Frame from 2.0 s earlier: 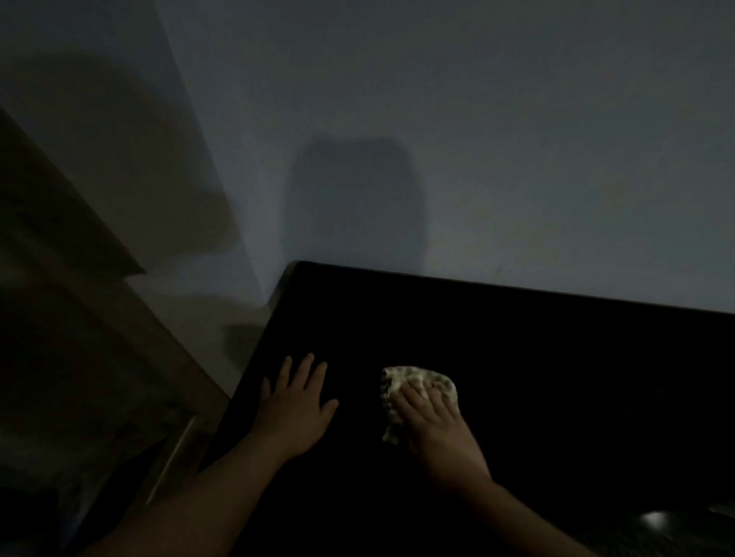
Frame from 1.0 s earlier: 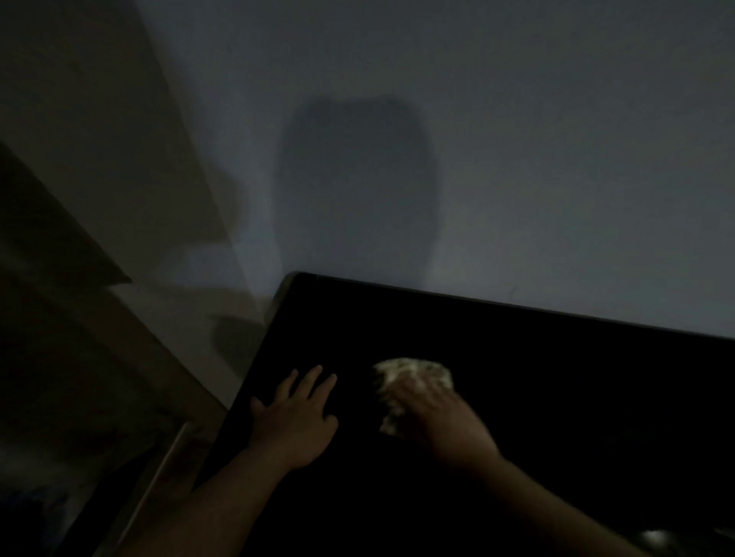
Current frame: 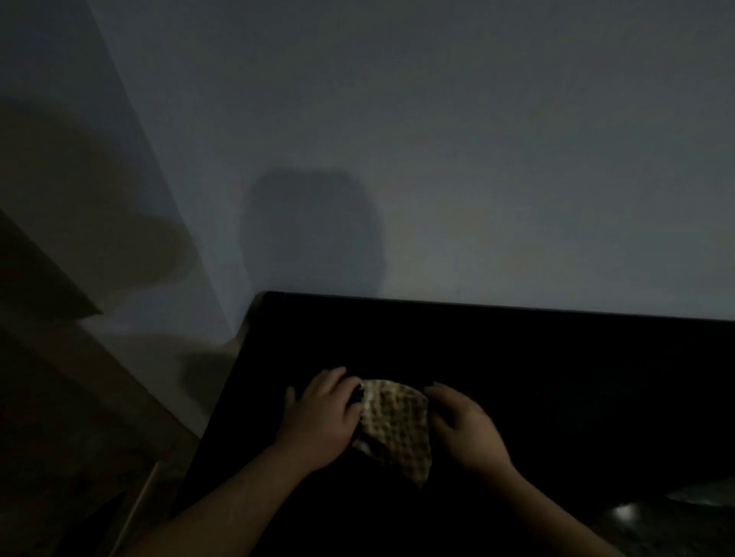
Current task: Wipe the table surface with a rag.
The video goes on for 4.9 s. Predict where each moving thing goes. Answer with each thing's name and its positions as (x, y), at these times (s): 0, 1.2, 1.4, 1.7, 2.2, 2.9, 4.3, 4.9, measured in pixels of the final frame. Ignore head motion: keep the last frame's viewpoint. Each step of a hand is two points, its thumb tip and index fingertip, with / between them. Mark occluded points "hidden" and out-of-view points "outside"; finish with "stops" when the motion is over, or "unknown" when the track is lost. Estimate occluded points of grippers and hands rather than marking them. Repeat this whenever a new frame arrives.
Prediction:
checkered rag: (395, 425) (436, 380) (407, 339) (452, 338) (388, 310) (410, 343) (375, 316) (352, 325)
left hand: (359, 395)/(361, 370) (462, 387)/(462, 359) (431, 343)/(419, 325) (471, 362)/(465, 352) (406, 325)/(405, 314) (424, 366)/(424, 363) (391, 325)/(392, 318) (351, 357)/(358, 351)
right hand: (427, 406)/(420, 378) (490, 362)/(484, 338) (486, 357)/(478, 333) (487, 358)/(477, 332) (486, 358)/(477, 330) (464, 355)/(460, 329) (393, 338)/(392, 329) (414, 338)/(416, 313)

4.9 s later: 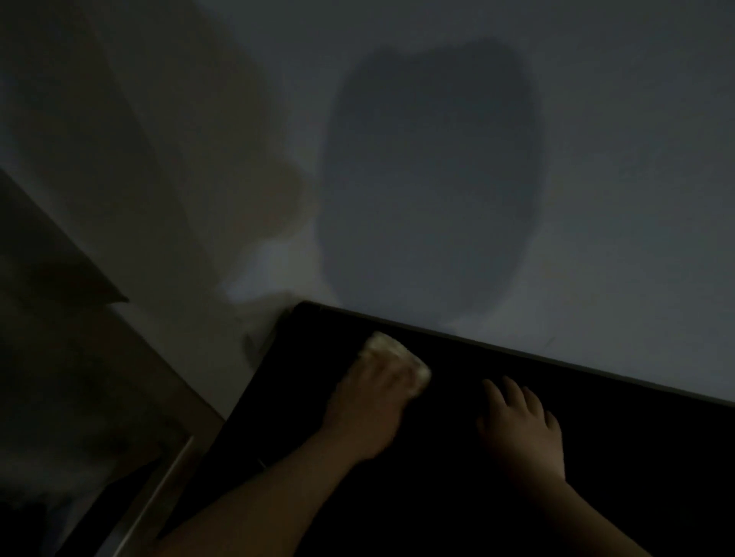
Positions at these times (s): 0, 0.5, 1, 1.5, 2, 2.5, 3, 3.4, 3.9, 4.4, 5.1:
checkered rag: (393, 364) (314, 362) (305, 375) (379, 384) (472, 460) (391, 455) (319, 480) (252, 468) (270, 483) (411, 432) outside
left hand: (385, 411)/(396, 398) (321, 397)/(330, 370) (321, 391)/(319, 359) (402, 400)/(402, 368) (457, 424)/(465, 403) (267, 426)/(259, 394) (224, 452)/(230, 421) (192, 448)/(206, 434) (193, 447)/(205, 429) (239, 499)/(253, 428) outside/(279, 485)
right hand: (474, 406)/(482, 368) (439, 436)/(446, 388) (474, 458)/(471, 411) (566, 496)/(551, 468) (495, 460)/(491, 422) (342, 519)/(361, 469) (279, 551)/(291, 499) (216, 532)/(223, 470) (251, 537)/(252, 472) (371, 458)/(382, 399) outside

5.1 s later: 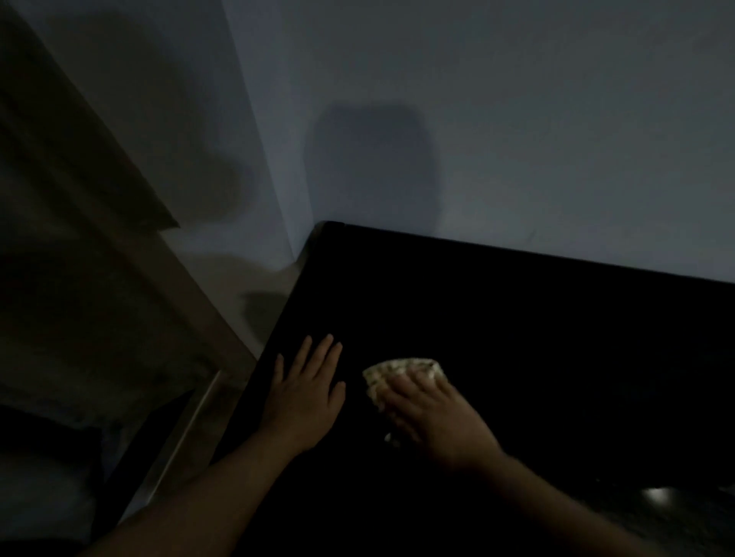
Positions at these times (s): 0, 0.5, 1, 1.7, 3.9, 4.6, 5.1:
checkered rag: (403, 390) (483, 418) (573, 421) (377, 511) outside outside outside
left hand: (340, 382)/(339, 335) (378, 426)/(375, 383) (403, 454)/(397, 405) (285, 477)/(274, 425) (179, 525)/(218, 530) outside outside
right hand: (393, 429)/(384, 391) (467, 462)/(453, 411) (536, 438)/(530, 390) outside/(351, 526) outside outside outside

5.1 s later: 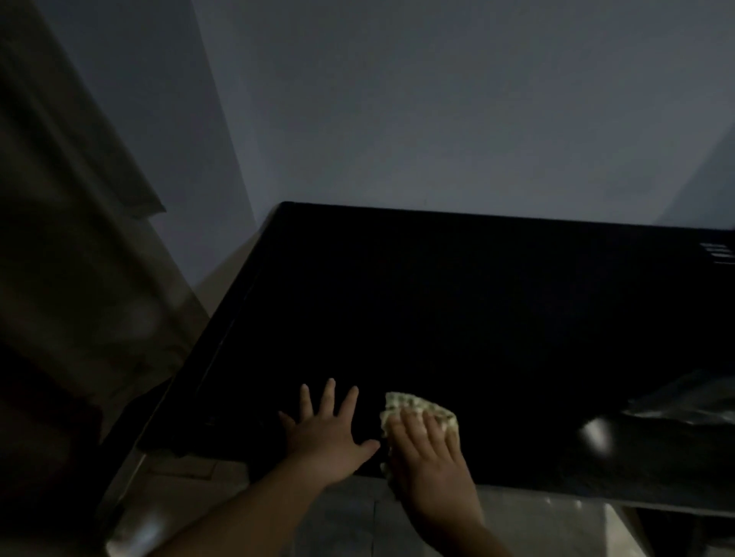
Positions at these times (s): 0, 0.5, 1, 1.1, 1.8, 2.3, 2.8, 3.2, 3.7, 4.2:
checkered rag: (418, 427) (473, 443) (481, 448) (499, 438) (523, 370) (473, 343) (503, 334) (573, 383) (706, 428) outside
left hand: (379, 436)/(354, 380) (440, 463)/(412, 390) (421, 452)/(390, 381) (416, 448)/(387, 378) (362, 372)/(356, 337) (349, 360)/(351, 336) (376, 358)/(381, 338) (455, 372)/(447, 344) (583, 447)/(550, 399) (656, 506)/(603, 414)
right hand: (388, 448)/(393, 442) (441, 490)/(447, 450) (457, 502)/(452, 453) (479, 485)/(471, 441) (492, 379)/(501, 342) (443, 351)/(452, 319) (469, 337)/(483, 312) (546, 397)/(542, 359) (689, 469)/(668, 435) outside

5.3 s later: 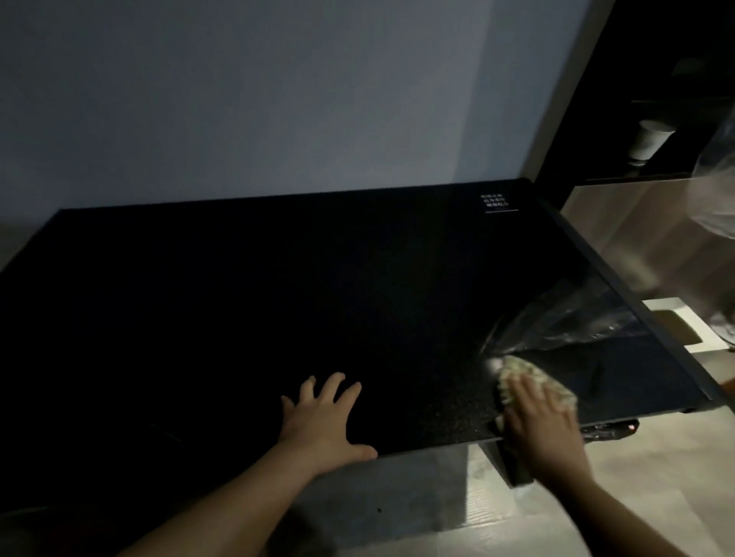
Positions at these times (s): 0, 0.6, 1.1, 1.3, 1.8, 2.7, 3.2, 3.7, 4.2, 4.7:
checkered rag: (534, 392) (675, 380) (660, 354) (567, 372) (535, 329) (553, 268) (544, 310) outside outside (713, 197)
left hand: (377, 447)/(358, 375) (530, 425)/(489, 362) (552, 396)/(512, 354) (530, 368)/(502, 334) (479, 321)/(468, 298) (437, 282)/(432, 263) (493, 264)/(491, 251) outside outside outside/(726, 163)
right hand: (500, 408)/(508, 368) (655, 383)/(652, 358) (650, 358)/(649, 330) (572, 396)/(557, 369) (528, 344)/(519, 322) (525, 267)/(538, 247) (554, 318)/(540, 324) outside outside outside

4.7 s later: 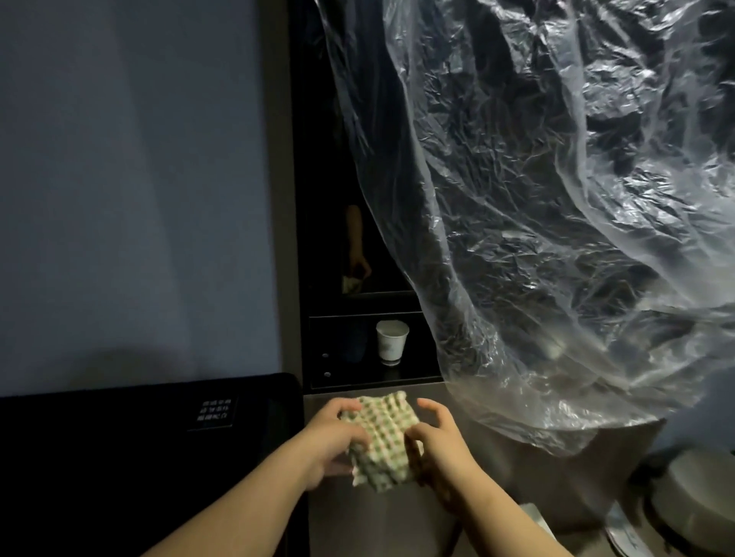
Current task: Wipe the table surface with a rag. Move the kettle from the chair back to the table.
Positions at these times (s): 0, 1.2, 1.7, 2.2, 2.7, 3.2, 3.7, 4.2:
checkered rag: (382, 439) (343, 366) (349, 365) (348, 367) (348, 367) (348, 367) (348, 367) hidden
left hand: (368, 439)/(367, 405) (341, 370)/(334, 356) (342, 365)/(337, 354) (373, 402)/(376, 385) (510, 504)/(506, 481) outside outside/(725, 531) outside
right hand: (408, 434)/(408, 404) (345, 352)/(348, 357) (364, 367)/(366, 350) (402, 414)/(407, 394) (559, 534)/(553, 507) outside outside outside

